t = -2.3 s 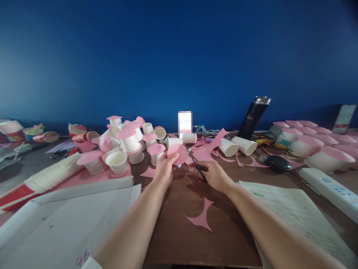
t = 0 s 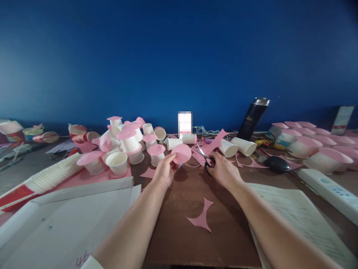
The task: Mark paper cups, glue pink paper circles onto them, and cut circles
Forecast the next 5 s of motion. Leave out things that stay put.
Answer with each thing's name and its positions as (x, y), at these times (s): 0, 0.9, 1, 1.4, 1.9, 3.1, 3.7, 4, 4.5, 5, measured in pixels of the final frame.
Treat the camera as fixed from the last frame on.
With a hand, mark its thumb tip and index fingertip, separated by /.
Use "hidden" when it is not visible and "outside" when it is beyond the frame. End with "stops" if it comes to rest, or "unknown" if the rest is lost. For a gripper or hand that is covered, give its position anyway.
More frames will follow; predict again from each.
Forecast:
pink paper circle: (181, 154) (177, 151) (178, 151) (177, 151) (178, 151) hidden (180, 156) (187, 161) (197, 173) (195, 170)
black-handled scissors: (205, 160) (191, 170) (191, 169) (192, 170) (193, 170) (207, 158) (214, 155) (214, 157) (212, 158) (210, 154)
right hand: (207, 166)/(209, 157) (187, 175)/(185, 173) (187, 174)/(185, 174) (187, 174)/(184, 175) (187, 175)/(186, 176) (207, 164)/(210, 159) (219, 162)/(219, 157) (218, 163)/(217, 161) (216, 158)/(214, 156) (199, 164)/(198, 159)

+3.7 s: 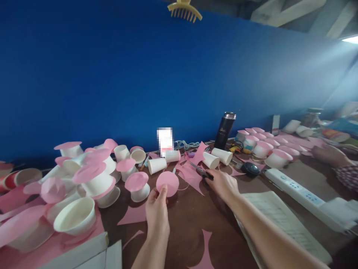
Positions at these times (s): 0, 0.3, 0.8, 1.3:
pink paper circle: (167, 184) (176, 189) (190, 201) (187, 197)
left hand: (167, 185)/(166, 190) (174, 189)/(173, 199) (188, 200)/(184, 195) (187, 199)/(180, 192)
right hand: (207, 178)/(205, 172) (207, 180)/(204, 177) (204, 176)/(201, 173) (191, 189)/(187, 181)

